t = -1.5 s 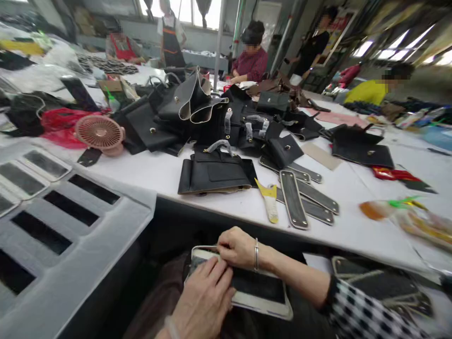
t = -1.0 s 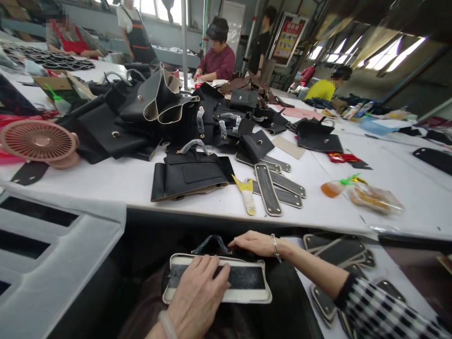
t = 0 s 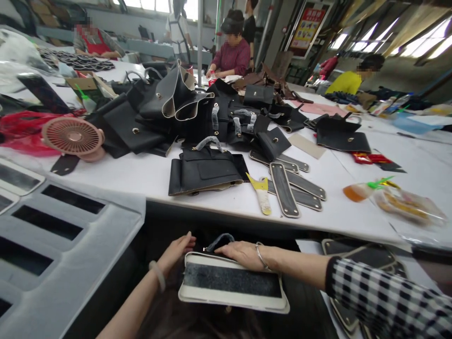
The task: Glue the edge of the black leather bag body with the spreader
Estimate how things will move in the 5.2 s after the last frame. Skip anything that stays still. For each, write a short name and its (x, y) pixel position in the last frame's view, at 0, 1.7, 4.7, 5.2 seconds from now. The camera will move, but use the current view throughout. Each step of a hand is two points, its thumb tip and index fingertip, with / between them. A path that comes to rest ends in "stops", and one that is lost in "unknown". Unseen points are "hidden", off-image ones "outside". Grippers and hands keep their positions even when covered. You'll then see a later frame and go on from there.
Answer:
black leather bag body with white-edged base: (232, 282) (232, 287) (232, 270) (233, 270)
right hand: (223, 252)/(214, 255) (196, 256)/(185, 250) unknown

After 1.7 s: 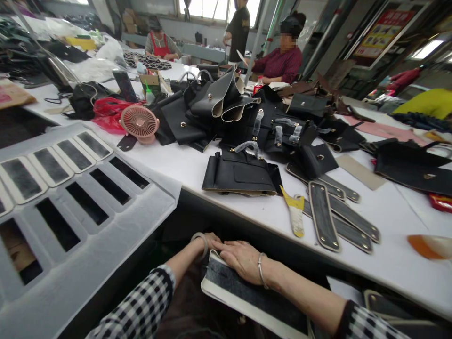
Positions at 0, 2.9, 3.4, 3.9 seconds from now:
black leather bag body with white-edged base: (254, 299) (255, 282) (256, 282) (243, 283)

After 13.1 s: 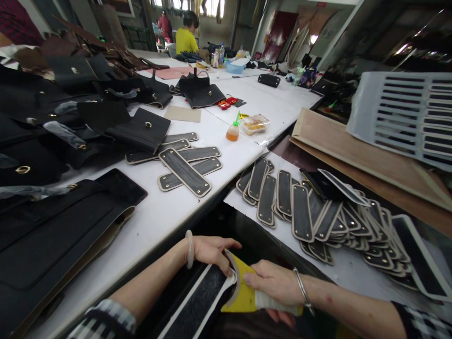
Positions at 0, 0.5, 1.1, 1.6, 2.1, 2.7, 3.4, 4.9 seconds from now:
black leather bag body with white-edged base: (194, 303) (195, 301) (206, 285) (215, 263) (183, 325) (184, 328) (191, 329) (207, 309)
yellow spreader tool: (249, 293) (244, 295) (236, 291) (225, 300) (214, 311) (238, 261) (235, 258) (227, 250)
left hand: (232, 283)/(243, 249) (231, 280)/(243, 247) (224, 277)/(241, 245) (226, 262)/(240, 236) (239, 248)/(233, 239) (214, 258)/(223, 253) (216, 262)/(225, 259) (213, 261)/(218, 260)
right hand: (243, 277)/(251, 298) (237, 276)/(246, 302) (237, 281)/(244, 309) unknown

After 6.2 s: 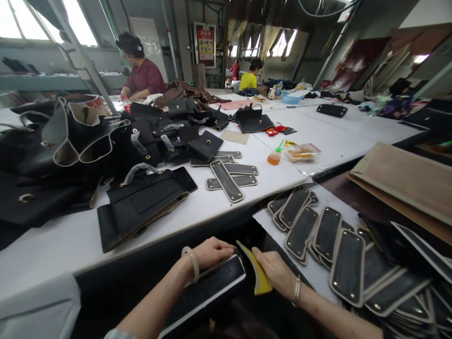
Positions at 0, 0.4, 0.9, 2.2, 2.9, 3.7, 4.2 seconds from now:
black leather bag body with white-edged base: (205, 292) (195, 290) (196, 294) (170, 310) (171, 308) (177, 308) (185, 302)
yellow spreader tool: (258, 272) (242, 261) (214, 262) (150, 292) (155, 286) (172, 293) (175, 276)
left hand: (234, 253)/(237, 251) (214, 253)/(219, 251) (141, 311)/(159, 294) (133, 325)/(131, 304) (138, 322)/(135, 299) (134, 320)/(146, 296) (138, 320)/(150, 294)
right hand: (254, 248)/(259, 276) (236, 242)/(245, 254) (201, 252)/(213, 252) (124, 315)/(143, 284) (132, 313)/(146, 284) (147, 302)/(166, 284) (157, 273)/(181, 271)

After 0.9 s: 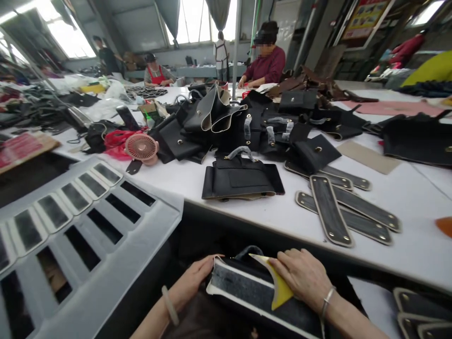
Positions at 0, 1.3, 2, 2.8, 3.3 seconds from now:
black leather bag body with white-edged base: (258, 294) (233, 282) (235, 282) (242, 289) (247, 289)
yellow spreader tool: (281, 282) (221, 251) (226, 251) (235, 269) (242, 258)
left hand: (216, 261)/(225, 259) (208, 264)/(207, 246) (211, 265)/(212, 247) (212, 262)/(220, 252) (212, 264)/(220, 253)
right hand: (271, 260)/(280, 270) (204, 251)/(217, 240) (208, 254)/(219, 242) (218, 257)/(231, 256) (231, 244)/(246, 258)

